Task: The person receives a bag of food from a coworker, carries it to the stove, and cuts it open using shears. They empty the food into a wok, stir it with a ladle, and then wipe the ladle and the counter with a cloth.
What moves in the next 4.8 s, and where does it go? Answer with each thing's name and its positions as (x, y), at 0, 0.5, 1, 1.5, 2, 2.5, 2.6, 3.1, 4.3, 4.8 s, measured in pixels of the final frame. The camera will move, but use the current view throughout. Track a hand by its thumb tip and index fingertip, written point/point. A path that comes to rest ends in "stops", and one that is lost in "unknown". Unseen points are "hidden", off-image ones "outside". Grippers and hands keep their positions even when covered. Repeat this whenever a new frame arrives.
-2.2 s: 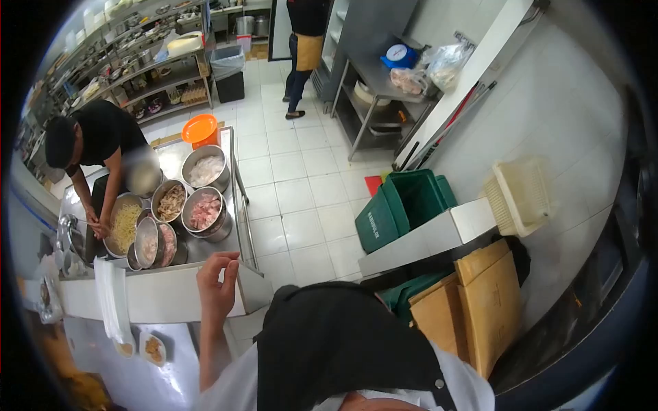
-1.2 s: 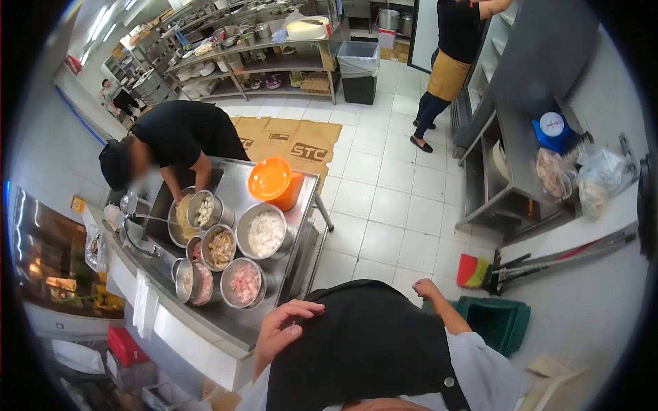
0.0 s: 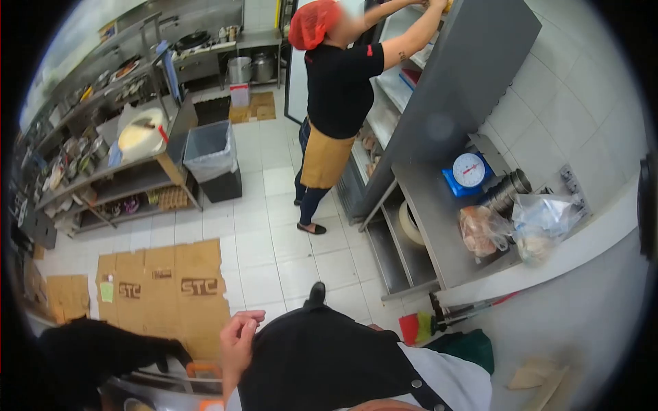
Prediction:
left hand: (253, 320)/(258, 324) (269, 220)/(270, 223) (273, 146)/(273, 148) (308, 76)/(308, 74) (310, 98)/(311, 95) (273, 132)/(274, 135) (272, 132)/(273, 134) (265, 132)/(266, 135) (273, 129)/(273, 131) (262, 86)/(260, 84)
right hand: (362, 337)/(362, 333) (346, 228)/(346, 231) (365, 115)/(364, 114) (362, 61)/(368, 56) (350, 71)/(356, 68) (317, 95)/(328, 87) (313, 96)/(326, 87) (303, 100)/(320, 90) (335, 84)/(333, 81) (304, 103)/(305, 103)

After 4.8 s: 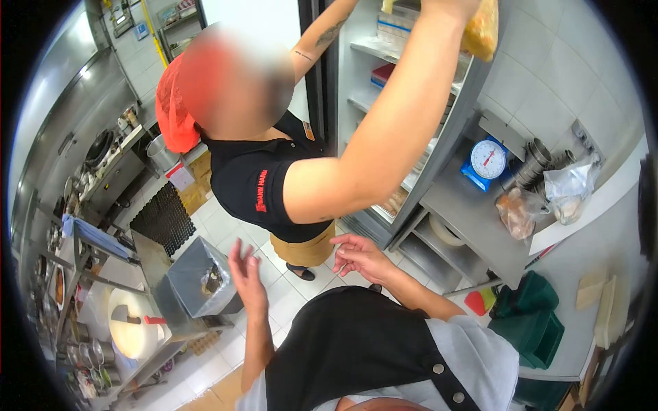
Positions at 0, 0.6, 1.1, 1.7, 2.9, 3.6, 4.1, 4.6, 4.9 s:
knotted plastic bag of yellow food: (481, 29) (481, 29) (481, 29) (481, 29) (363, 210) (361, 213) (362, 214) (372, 241) (382, 264)
left hand: (252, 258)/(238, 243) (205, 256)/(185, 236) (271, 275)/(254, 257) (336, 321)/(322, 311) (368, 331)/(351, 325) (367, 334)/(351, 328) (367, 335)/(352, 329) (369, 334)/(354, 328) (379, 335)/(362, 323)
right hand: (340, 251)/(332, 240) (335, 297)/(325, 264) (341, 299)/(331, 285) (398, 214)/(394, 210) (357, 191)/(357, 174) (352, 192)/(354, 178) (355, 192)/(352, 177) (370, 221)/(361, 214) (377, 244)/(367, 238)

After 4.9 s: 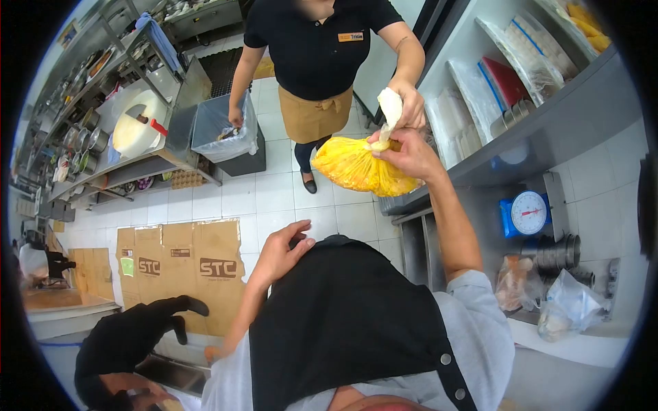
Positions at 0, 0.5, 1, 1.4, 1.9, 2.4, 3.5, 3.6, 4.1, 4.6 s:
knotted plastic bag of yellow food: (365, 166) (362, 176) (376, 171) (378, 171) (384, 180) (385, 184) (344, 223) (331, 228) (274, 241) (272, 249)
left hand: (311, 242)/(308, 221) (341, 269)/(348, 240) (348, 254)/(348, 214) (366, 245)/(360, 193) (369, 245)/(361, 195) (352, 234)/(348, 198) (234, 219)/(241, 210) (226, 230)/(229, 217) (196, 256)/(197, 245) (194, 259)/(195, 249)
right hand: (376, 152)/(371, 143) (375, 166)/(371, 153) (389, 160)/(386, 149) (389, 163)/(386, 149) (388, 171)/(386, 156) (391, 175)/(390, 160) (356, 217)/(358, 208) (344, 223)/(347, 214) (298, 237)/(301, 227) (294, 245)/(298, 238)

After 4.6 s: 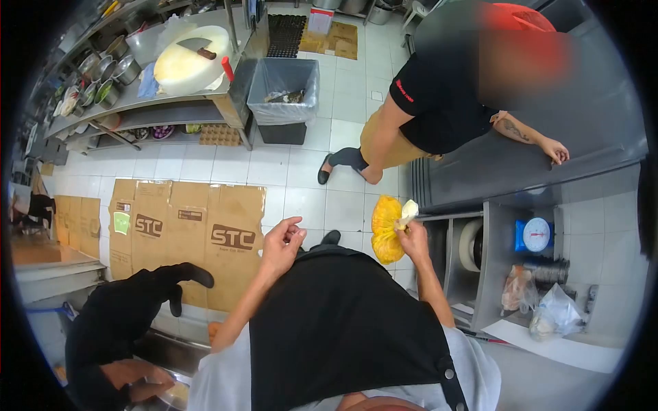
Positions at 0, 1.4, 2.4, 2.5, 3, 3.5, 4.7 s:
knotted plastic bag of yellow food: (388, 229) (345, 80) (421, 77) (415, 66) (394, 24) (395, 22) outside
left hand: (304, 232)/(300, 219) (259, 75)/(258, 72) (368, 24)/(366, 23) (377, 20)/(374, 19) (370, 14)/(365, 14) outside outside
right hand: (397, 228)/(400, 222) (356, 77)/(358, 74) (426, 78)/(427, 79) (420, 67)/(421, 67) (401, 24)/(401, 24) (399, 25)/(400, 27) outside

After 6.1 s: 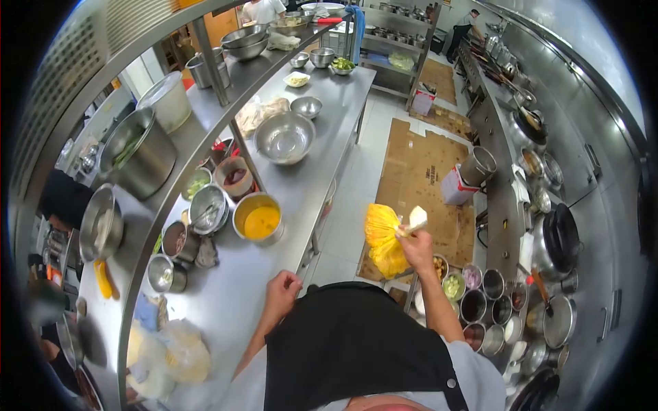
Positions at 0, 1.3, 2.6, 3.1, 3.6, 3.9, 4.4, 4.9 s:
knotted plastic bag of yellow food: (387, 239) (451, 177) (502, 222) (488, 228) (467, 206) (471, 208) (486, 207) (512, 223)
small crumpled white cloth: (283, 42) (313, 38) (521, 155) (529, 171) (555, 172) (575, 183) (564, 195) (545, 167)
perforated metal skimmer: (540, 197) (540, 197) (540, 197) (540, 197) (568, 189) (588, 201) (569, 213) (554, 186)
left hand: (300, 280)/(297, 283) (323, 38)/(317, 35) (521, 157)/(519, 162) (529, 179)/(525, 187) (550, 175)/(551, 178) (570, 188)/(571, 188) (560, 198)/(561, 199) (541, 173)/(540, 176)
right hand: (399, 235)/(401, 227) (461, 164)/(463, 165) (511, 213)/(512, 216) (497, 217)/(497, 221) (475, 200)/(471, 203) (477, 199)/(474, 203) (493, 201)/(489, 203) (518, 211)/(520, 215)

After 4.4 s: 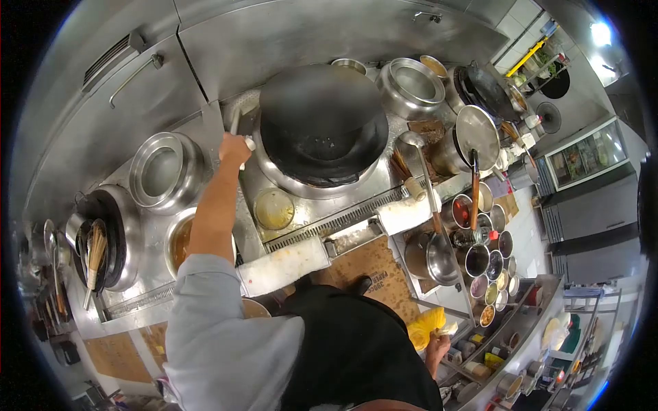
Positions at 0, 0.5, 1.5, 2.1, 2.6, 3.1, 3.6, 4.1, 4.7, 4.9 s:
knotted plastic bag of yellow food: (427, 327) (430, 286) (267, 212) stops
small crumpled white cloth: (247, 148) (270, 265) (295, 283) (270, 281) (337, 318) (341, 219) (318, 188) (287, 178) (341, 166) (297, 171)
perforated metal skimmer: (246, 108) (243, 186) (273, 213) stops
large black wok: (323, 128) (323, 128) (323, 128) (323, 128) (323, 128) (323, 128) (320, 126) (314, 123) (360, 109) (323, 116)
bamboo wok brush: (405, 174) (405, 174) (405, 174) (405, 174) (405, 174) (405, 174) (405, 173) (413, 195) (360, 90) (363, 149)
left hand: (245, 150)/(240, 144) (278, 264)/(276, 256) (301, 279)/(297, 273) (288, 284)/(275, 276) (347, 315)/(338, 313) (331, 211)/(337, 213) (321, 179)/(321, 179) (294, 177)/(290, 173) (353, 173)/(334, 168) (313, 172)/(299, 169)
right hand: (435, 332)/(438, 333) (435, 299)/(438, 292) (291, 234)/(284, 219) (394, 245)/(389, 250) (398, 220)/(389, 217) (395, 232)/(392, 238) (418, 189)/(425, 179) (432, 204)/(426, 194) (374, 105)/(374, 100) (387, 153)/(383, 144)

